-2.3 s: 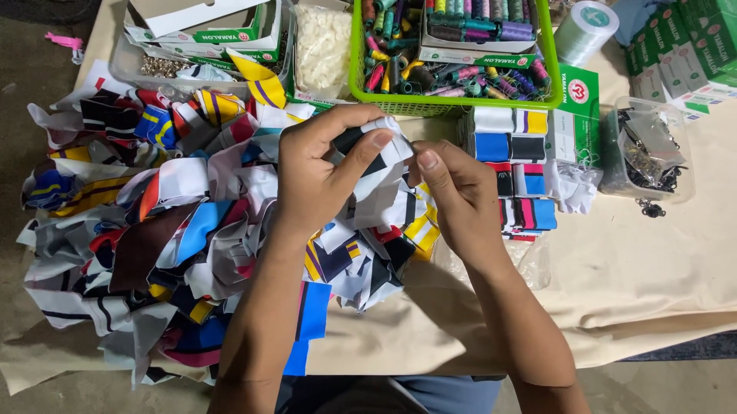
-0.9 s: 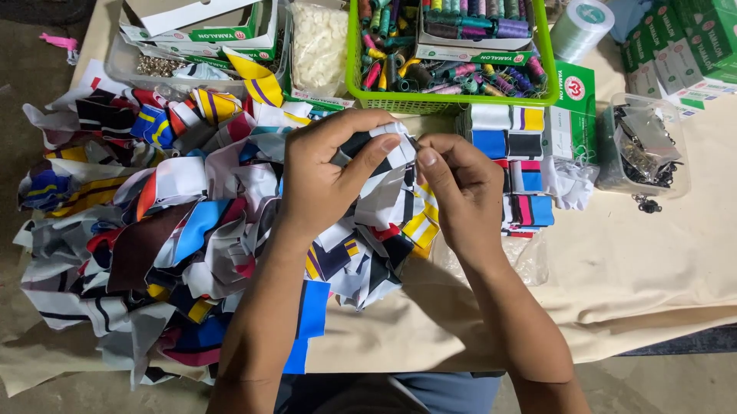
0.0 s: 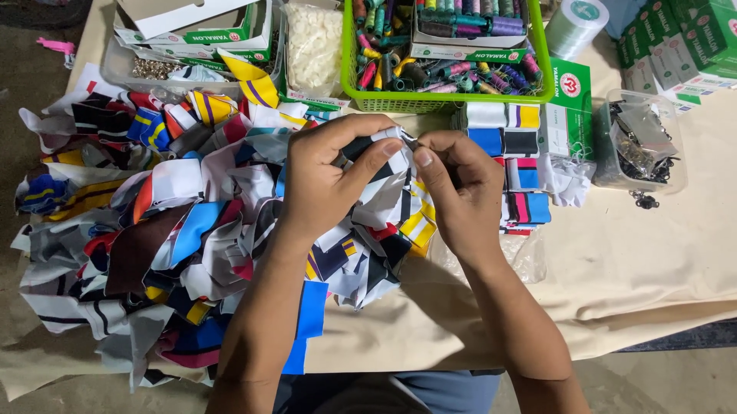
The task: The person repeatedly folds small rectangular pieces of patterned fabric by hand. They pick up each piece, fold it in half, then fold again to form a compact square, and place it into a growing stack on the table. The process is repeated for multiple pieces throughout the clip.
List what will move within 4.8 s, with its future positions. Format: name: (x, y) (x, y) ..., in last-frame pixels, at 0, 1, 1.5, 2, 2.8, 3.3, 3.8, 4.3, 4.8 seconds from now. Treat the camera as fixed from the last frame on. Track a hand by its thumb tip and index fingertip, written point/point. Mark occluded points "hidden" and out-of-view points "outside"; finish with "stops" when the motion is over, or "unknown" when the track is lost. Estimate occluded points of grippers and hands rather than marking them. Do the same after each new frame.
black thread snips: (421, 152) (425, 155) (424, 148) (428, 156) (425, 155) (426, 155) (428, 157) (430, 149) (438, 166)
left hand: (391, 135)/(392, 126) (392, 140)/(394, 130) (376, 135)/(382, 126) (391, 141)/(398, 132) (397, 145)/(398, 134) (399, 147)/(399, 136) (400, 151)/(401, 139) (383, 135)/(391, 131) (399, 154)/(403, 146)
right hand: (423, 148)/(410, 150) (420, 152)/(411, 152) (423, 148)/(411, 145) (421, 150)/(410, 152) (422, 150)/(409, 154) (421, 150)/(408, 153) (421, 154)/(409, 156) (428, 153)/(415, 152) (425, 163)/(414, 156)

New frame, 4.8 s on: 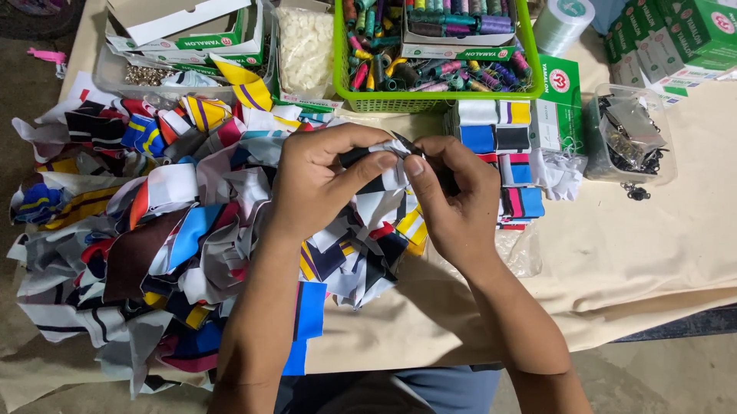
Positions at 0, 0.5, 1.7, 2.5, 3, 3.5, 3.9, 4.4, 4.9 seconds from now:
black thread snips: (428, 162) (429, 164) (434, 165) (434, 165) (434, 165) (429, 168) (428, 169) (457, 113) (604, 151)
left hand: (389, 151)/(394, 143) (390, 153)/(398, 143) (394, 154)/(403, 147) (400, 155)/(406, 151) (397, 155)/(404, 150) (387, 156)/(399, 147) (390, 155)/(400, 145) (389, 144)/(394, 135) (394, 151)/(393, 145)
right hand: (416, 159)/(405, 153) (414, 157)/(403, 158) (413, 156)/(400, 158) (413, 160)/(402, 159) (416, 159)/(401, 158) (420, 160)/(407, 155) (420, 161)/(407, 167) (458, 130)/(441, 113) (599, 177)/(604, 185)

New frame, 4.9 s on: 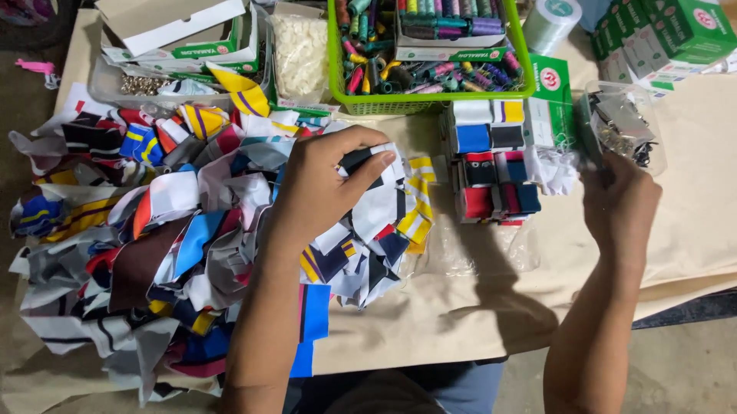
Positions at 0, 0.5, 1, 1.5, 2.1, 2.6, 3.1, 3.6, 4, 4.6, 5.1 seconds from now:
dark green and white fabric strip: (373, 173) (379, 188) (389, 183) (399, 175) (398, 163) (405, 145) (405, 143) (406, 145) (407, 146) (412, 160) (404, 158)
black thread snips: (592, 147) hidden hidden hidden (545, 210) stops
left hand: (389, 155)/(388, 149) (405, 179)/(409, 147) (401, 170)/(395, 114) (401, 175)/(400, 131) (396, 147)/(399, 149) (398, 159)/(402, 139) (400, 158)/(403, 143) (402, 158)/(405, 145) (403, 161)/(406, 141) (390, 162)/(404, 152) (408, 159)/(407, 150)
right hand: (588, 172)/(593, 180) (483, 171)/(473, 142) (420, 170)/(422, 170) (418, 182)/(407, 157) (417, 172)/(414, 166) (414, 170)/(405, 153) (418, 172)/(407, 159) (418, 171)/(407, 156) (419, 171)/(408, 159) (424, 153)/(414, 140) (417, 147)/(401, 127)

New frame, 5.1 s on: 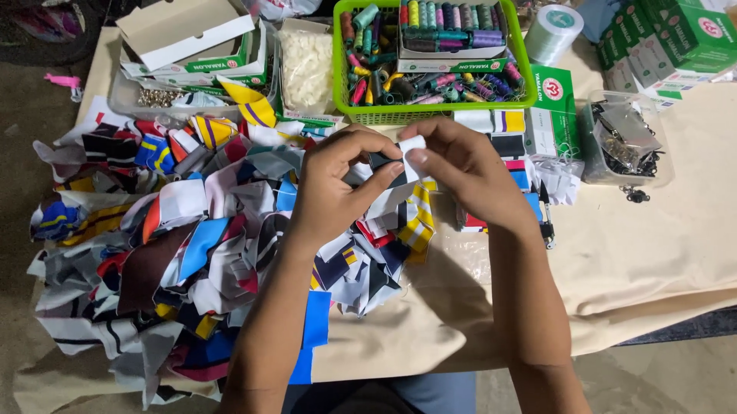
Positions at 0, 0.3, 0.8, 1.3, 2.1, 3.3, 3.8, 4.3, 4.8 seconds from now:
dark green and white fabric strip: (398, 163) (395, 146) (390, 143) (391, 136) (385, 157) (383, 142) (389, 134) (392, 148) (388, 137)
left hand: (401, 164)/(401, 155) (392, 154)/(393, 139) (381, 147)/(392, 133) (384, 152)/(389, 136) (381, 148)/(387, 122) (373, 140)/(365, 127) (378, 144)/(386, 125) (384, 148)/(381, 122) (382, 135)/(379, 135)
right hand: (411, 153)/(396, 134) (411, 139)/(403, 134) (409, 131)/(406, 85) (396, 152)/(390, 142) (395, 150)/(391, 131) (387, 149)/(376, 138) (404, 146)/(390, 134) (408, 149)/(399, 130) (397, 146)/(392, 142)

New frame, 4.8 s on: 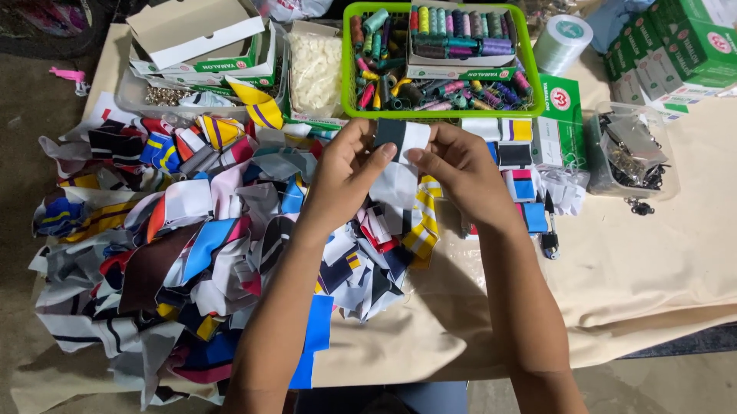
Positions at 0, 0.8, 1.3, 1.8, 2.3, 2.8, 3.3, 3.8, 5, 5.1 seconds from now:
dark green and white fabric strip: (401, 143) (398, 153) (396, 146) (395, 141) (413, 149) (408, 153) (413, 157) (501, 199) (492, 212) (492, 212)
white fabric strip with black stripe: hidden hidden hidden (399, 213) (399, 213) (399, 213) (399, 213) (399, 213) (399, 213) (405, 193)
left hand: (396, 141)/(393, 141) (390, 152)/(393, 126) (393, 150)/(389, 119) (391, 144)/(395, 129) (409, 152)/(414, 136) (409, 149)/(405, 139) (418, 157)/(415, 141) (419, 166)/(421, 148) (409, 183)/(413, 164) (397, 196)/(399, 177)
right hand: (409, 152)/(404, 148) (422, 147)/(414, 135) (406, 159)/(401, 147) (400, 158)/(392, 146) (443, 135)/(413, 124) (416, 143)/(419, 120) (427, 144)/(420, 145) (512, 191)/(512, 190) (425, 221)/(423, 207) (406, 215)/(416, 197)

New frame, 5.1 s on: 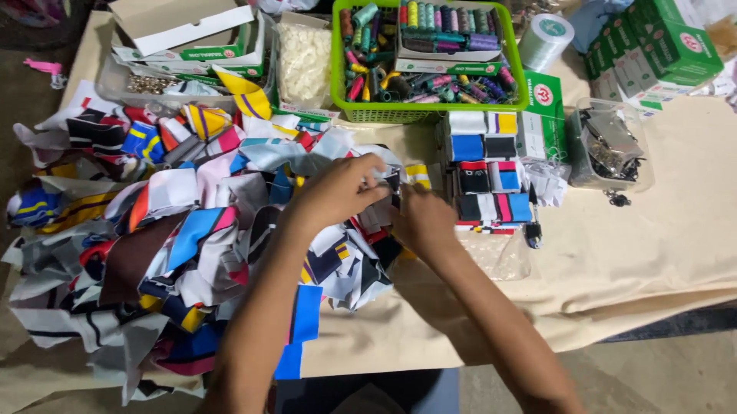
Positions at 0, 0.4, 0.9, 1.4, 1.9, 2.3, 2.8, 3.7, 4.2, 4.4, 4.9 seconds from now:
white fabric strip with black stripe: (389, 187) (387, 177) (400, 161) (384, 118) (412, 162) (493, 121) (453, 137) (506, 132) (435, 146) (397, 150) (384, 141)
left hand: (381, 191)/(383, 173) (374, 177)/(375, 184) (365, 156)/(355, 173) (373, 139)/(370, 88) (399, 209)/(416, 196) (377, 194)/(377, 192) (312, 188)/(301, 167) (377, 203)/(362, 202) (373, 202)/(368, 154) (379, 197)/(395, 112) (389, 151)/(390, 147)
right hand: (391, 211)/(401, 194) (400, 149)/(394, 155) (422, 158)/(418, 138) (369, 156)/(374, 149) (442, 143)/(443, 157) (637, 86)/(622, 86) (530, 116)/(504, 130) (686, 104)/(665, 89) (497, 120)/(493, 122) (422, 146)/(414, 145) (399, 140)/(410, 89)

